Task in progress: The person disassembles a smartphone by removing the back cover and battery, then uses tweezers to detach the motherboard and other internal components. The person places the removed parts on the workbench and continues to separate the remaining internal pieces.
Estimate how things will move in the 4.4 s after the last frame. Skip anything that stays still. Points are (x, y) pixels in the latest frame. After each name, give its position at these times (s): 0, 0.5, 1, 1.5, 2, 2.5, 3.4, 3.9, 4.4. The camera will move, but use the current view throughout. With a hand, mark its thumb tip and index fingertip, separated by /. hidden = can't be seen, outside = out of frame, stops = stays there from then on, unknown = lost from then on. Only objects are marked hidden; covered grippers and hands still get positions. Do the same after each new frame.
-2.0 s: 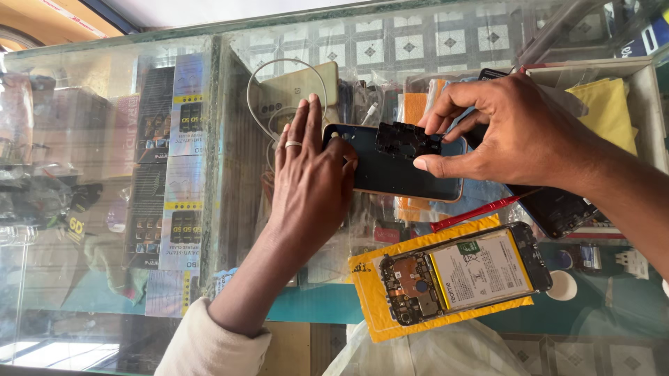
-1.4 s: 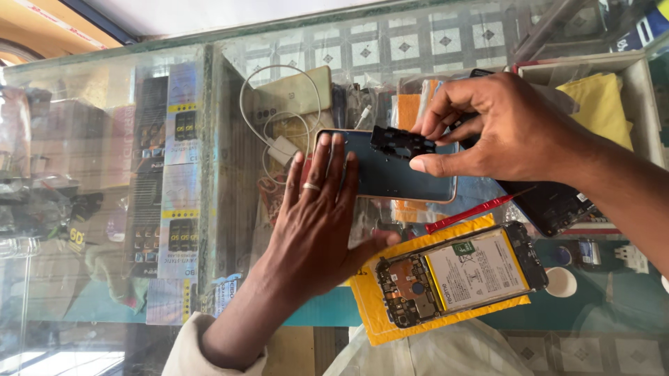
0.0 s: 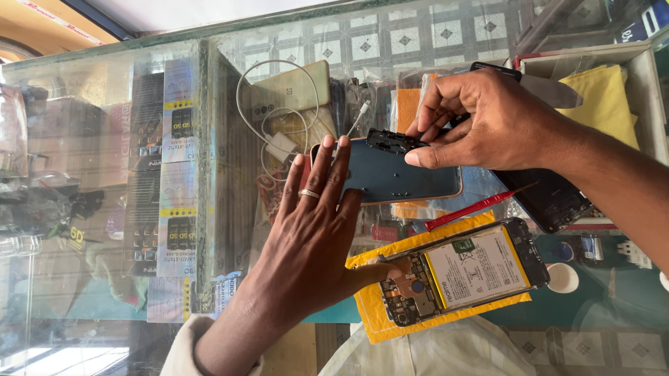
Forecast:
black plastic motherboard cover: (397, 142) (396, 143) (392, 141) (389, 147) (347, 174) stops
opened smartphone body: (462, 273) (462, 273) (462, 273) (462, 273) (462, 273) (447, 275) (428, 272) stops
left hand: (401, 272)/(349, 194) (412, 284)/(380, 177) (430, 280)/(399, 159) (398, 283)/(375, 187) (359, 246)/(319, 205) (376, 341)/(361, 250) (362, 295)/(355, 218) stops
right hand: (416, 161)/(422, 135) (416, 161)/(422, 136) (414, 161)/(419, 136) (401, 170)/(409, 142) (375, 206)/(377, 169) (463, 322)/(444, 245) (395, 250)/(398, 230) (394, 247)/(397, 227) (402, 242)/(392, 214)

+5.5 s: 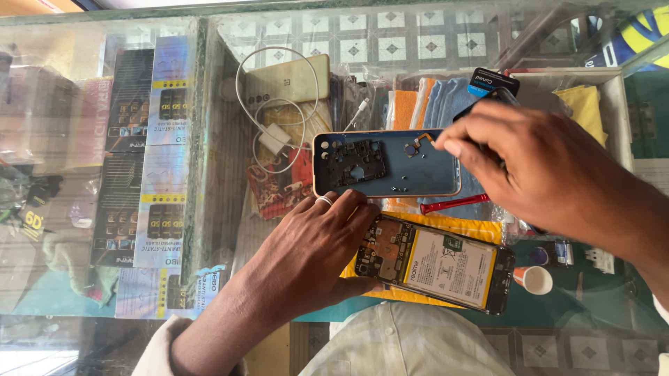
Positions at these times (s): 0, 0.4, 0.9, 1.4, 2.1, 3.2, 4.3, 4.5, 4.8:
opened smartphone body: (434, 263) (430, 265) (431, 265) (433, 265) (434, 264) (431, 273) (424, 276) stops
left hand: (377, 288)/(372, 205) (375, 290)/(370, 211) (376, 289)/(371, 208) (377, 288)/(372, 209) (393, 298)/(394, 213) (406, 322)/(427, 234) (395, 314)/(419, 240) (394, 322)/(416, 246) (413, 328)/(419, 233)
right hand: (453, 155)/(460, 151) (418, 252)/(411, 231) (415, 257)/(416, 233) (413, 243)/(416, 228) (476, 271)/(482, 249) (486, 271)/(453, 239) (462, 258)/(443, 234) (467, 261)/(445, 238) (466, 269)/(450, 243)

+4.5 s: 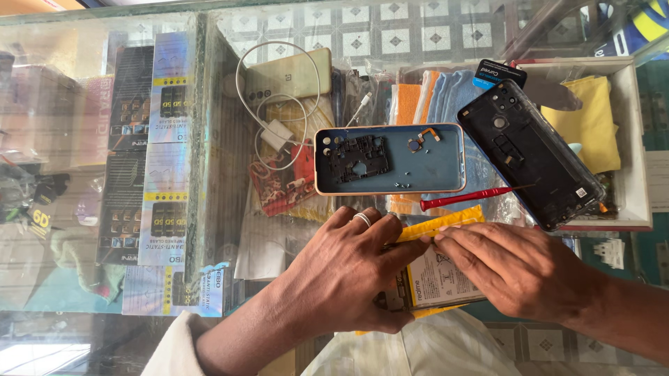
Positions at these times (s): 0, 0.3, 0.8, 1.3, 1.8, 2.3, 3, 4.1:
opened smartphone body: (429, 277) (430, 275) (431, 278) (448, 265) (448, 270) (448, 269) (432, 284) (431, 294)
phone battery with yellow edges: (444, 276) (444, 276) (444, 276) (444, 276) (470, 256) (471, 257) (458, 307) (470, 117)
left hand: (397, 321)/(419, 244) (416, 328)/(422, 232) (417, 272)/(418, 263) (429, 291)/(431, 272) (430, 267)/(428, 259) (433, 261)/(428, 269) (420, 254)/(415, 265) (423, 338)/(415, 257)
right hand: (471, 259)/(449, 236) (471, 267)/(454, 242) (479, 260)/(486, 259) (465, 260)/(435, 305) (456, 266)/(453, 306) (461, 271)/(461, 312) (474, 333)/(475, 348) (514, 119)/(514, 105)

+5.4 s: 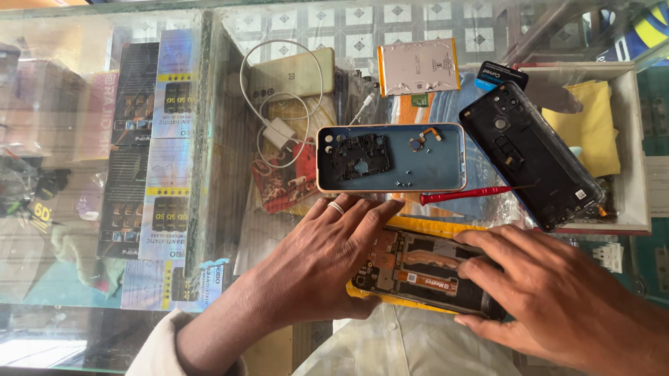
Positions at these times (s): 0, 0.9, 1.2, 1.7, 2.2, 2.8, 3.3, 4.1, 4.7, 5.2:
opened smartphone body: (430, 272) (410, 256) (409, 250) (404, 249) (403, 251) (403, 254) (407, 254) (416, 253) stops
left hand: (376, 298)/(392, 198) (369, 288)/(382, 186) (372, 287)/(382, 188) (367, 292)/(387, 196) (367, 294)/(388, 196) (364, 299)/(393, 201) (365, 301)/(398, 204) (388, 292)/(400, 279) (393, 278)/(405, 259) (393, 276)/(411, 252)
right hand: (469, 325)/(476, 272) (429, 292)/(425, 271) (394, 300)/(386, 281) (393, 286)/(394, 276) (390, 291)/(393, 275) (395, 296)/(390, 280) (401, 295)/(395, 275) (436, 299)/(434, 284) (436, 298)/(435, 281) (438, 297)/(439, 279)

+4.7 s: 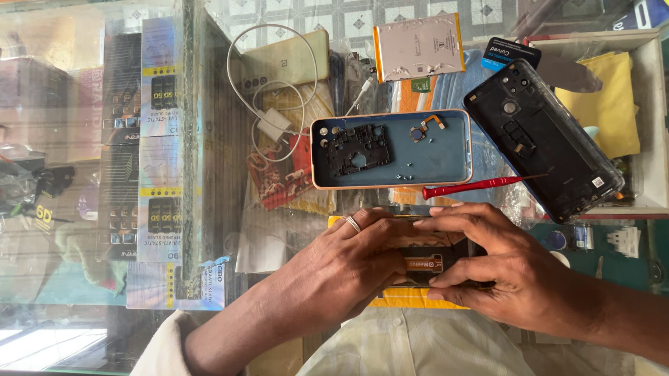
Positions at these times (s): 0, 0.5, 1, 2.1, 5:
opened smartphone body: (416, 255) (418, 254) (413, 263) (409, 275) (390, 267)
left hand: (392, 287)/(405, 266) (392, 283)/(411, 258) (386, 298)/(414, 275) (371, 322)/(384, 293) outside
right hand: (440, 304)/(438, 287) (442, 303)/(442, 284) (414, 302)/(413, 283) (413, 305)/(411, 286) (387, 278)/(398, 266)

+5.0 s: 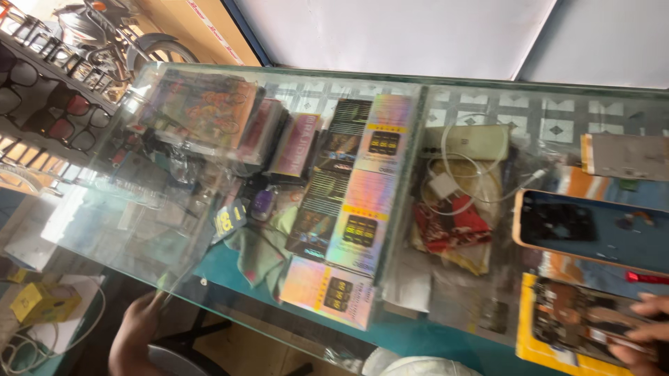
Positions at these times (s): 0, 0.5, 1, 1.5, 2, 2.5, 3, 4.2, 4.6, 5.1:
opened smartphone body: (606, 328) (646, 338) (665, 334) (658, 333) (597, 337) (612, 361) (611, 367) (627, 369) (618, 352) (652, 364)
green-handled brush: (167, 284) (429, 300) (483, 275) stops
metal tweezers: (190, 267) (428, 271) (450, 263) (448, 272) stops
left hand: (163, 293)/(156, 282) (449, 343)/(440, 306) (534, 317)/(502, 279) outside/(626, 352) outside outside outside outside outside outside
right hand: (601, 338)/(618, 329) outside outside outside/(658, 347) outside/(613, 371) outside outside outside outside/(641, 372) outside/(644, 373)

